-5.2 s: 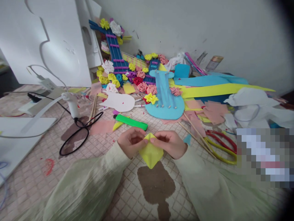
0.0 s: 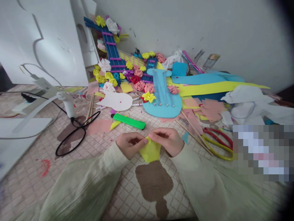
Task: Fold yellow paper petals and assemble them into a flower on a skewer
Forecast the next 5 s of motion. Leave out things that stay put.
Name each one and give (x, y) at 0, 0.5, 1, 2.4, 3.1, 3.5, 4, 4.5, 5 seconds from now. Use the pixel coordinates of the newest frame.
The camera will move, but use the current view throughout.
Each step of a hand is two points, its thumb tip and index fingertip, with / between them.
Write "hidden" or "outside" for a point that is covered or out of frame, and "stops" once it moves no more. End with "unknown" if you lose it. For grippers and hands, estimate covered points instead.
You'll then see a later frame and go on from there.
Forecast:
yellow paper square: (150, 150) (147, 145) (144, 142) (143, 143) (142, 141) (139, 138) (145, 138) (145, 138) (148, 141)
left hand: (148, 141)/(147, 145) (146, 135)/(143, 139) (148, 136)/(144, 138) (147, 138)/(144, 142) (144, 135)/(143, 138) (142, 132)/(139, 136) (146, 132)/(143, 135) (144, 133)/(142, 136) (140, 152)/(145, 149)
right hand: (149, 136)/(148, 137) (150, 133)/(149, 139) (148, 134)/(146, 136) (149, 132)/(147, 133) (147, 136)/(146, 136) (147, 137)/(147, 138) (151, 130)/(150, 133) (157, 142)/(152, 140) (156, 145)/(155, 145)

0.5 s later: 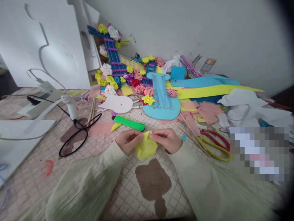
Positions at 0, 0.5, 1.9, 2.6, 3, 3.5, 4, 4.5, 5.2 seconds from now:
yellow paper square: (146, 145) (143, 143) (143, 144) (141, 142) (139, 139) (145, 139) (144, 139) (147, 142) (147, 141)
left hand: (145, 137)/(143, 140) (148, 137)/(144, 140) (147, 139)/(144, 143) (144, 136)/(142, 139) (141, 134)/(139, 138) (146, 134)/(143, 136) (144, 135)/(142, 137) (140, 152)/(145, 150) (144, 151)/(145, 150)
right hand: (149, 135)/(149, 140) (147, 135)/(146, 138) (149, 134)/(147, 134) (147, 137)/(146, 138) (147, 139)/(146, 139) (150, 132)/(150, 134) (156, 143)/(152, 141) (155, 146)/(154, 147) (154, 145)/(154, 147)

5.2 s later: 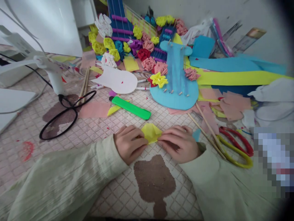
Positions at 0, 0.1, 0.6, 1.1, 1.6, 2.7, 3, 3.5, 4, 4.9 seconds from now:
left hand: (146, 145)/(148, 144) (145, 144)/(148, 143) (145, 144)/(147, 144) (145, 143)/(147, 143) (145, 143)/(146, 143) (145, 141)/(141, 143) (145, 141)/(141, 144) (146, 140)/(141, 144) (144, 140)/(139, 140) (144, 140)/(138, 140)
right hand: (160, 139)/(159, 141) (160, 139)/(161, 141) (160, 142)/(158, 143) (158, 144)/(159, 141) (160, 142)/(161, 143) (159, 140)/(162, 144) (159, 140)/(162, 144) (159, 140)/(162, 145) (160, 140)/(160, 144) (165, 145)/(159, 149)

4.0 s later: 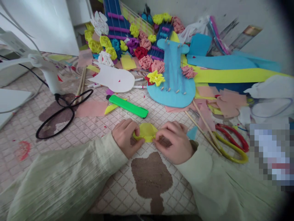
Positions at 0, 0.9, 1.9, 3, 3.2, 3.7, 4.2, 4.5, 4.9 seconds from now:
yellow paper square: (147, 132) (148, 132) (148, 133) (148, 135) (149, 139) (149, 138) (147, 139) (139, 139) (136, 131)
left hand: (141, 138)/(136, 137) (141, 138)/(135, 138) (141, 136)/(133, 136) (144, 141)/(133, 132) (144, 143)/(133, 131) (144, 143)/(138, 131) (144, 138)/(141, 126) (145, 134)/(141, 130) (141, 124)/(139, 124)
right hand: (157, 138)/(157, 141) (162, 142)/(156, 146) (161, 141)/(156, 147) (160, 127)/(153, 124) (144, 128)/(145, 130) (146, 135)/(144, 128) (143, 134)/(148, 129) (146, 128)/(146, 126) (155, 129)/(150, 123)

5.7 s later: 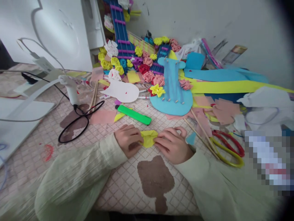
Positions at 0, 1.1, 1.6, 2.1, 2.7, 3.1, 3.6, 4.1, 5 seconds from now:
yellow paper square: (148, 138) (149, 135) (148, 136) (147, 135) (149, 137) (148, 138) (147, 135) (147, 136) (136, 125)
left hand: (142, 145)/(143, 144) (145, 141)/(140, 142) (145, 139)/(140, 142) (144, 139)/(138, 139) (143, 140)/(144, 135) (142, 140)/(148, 135) (145, 136)/(146, 134) (142, 136)/(145, 134) (126, 126)/(130, 123)
right hand: (156, 142)/(155, 143) (155, 139)/(156, 142) (155, 140)/(156, 142) (154, 141)/(148, 144) (160, 143)/(156, 148) (155, 143)/(151, 140) (152, 134)/(151, 132) (151, 137)/(152, 133) (156, 126)/(152, 123)

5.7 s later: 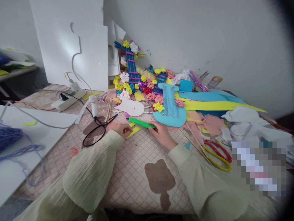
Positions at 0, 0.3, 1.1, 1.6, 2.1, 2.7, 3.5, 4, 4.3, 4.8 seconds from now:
yellow paper square: hidden hidden hidden hidden (196, 116) (166, 126) (157, 132) (156, 135) stops
right hand: (150, 128)/(148, 124) (150, 130)/(148, 124) (194, 120)/(190, 118) (191, 118)/(192, 114) (207, 108)/(207, 108) (175, 114)/(171, 115) (166, 132)/(164, 134) (164, 132)/(163, 129) stops

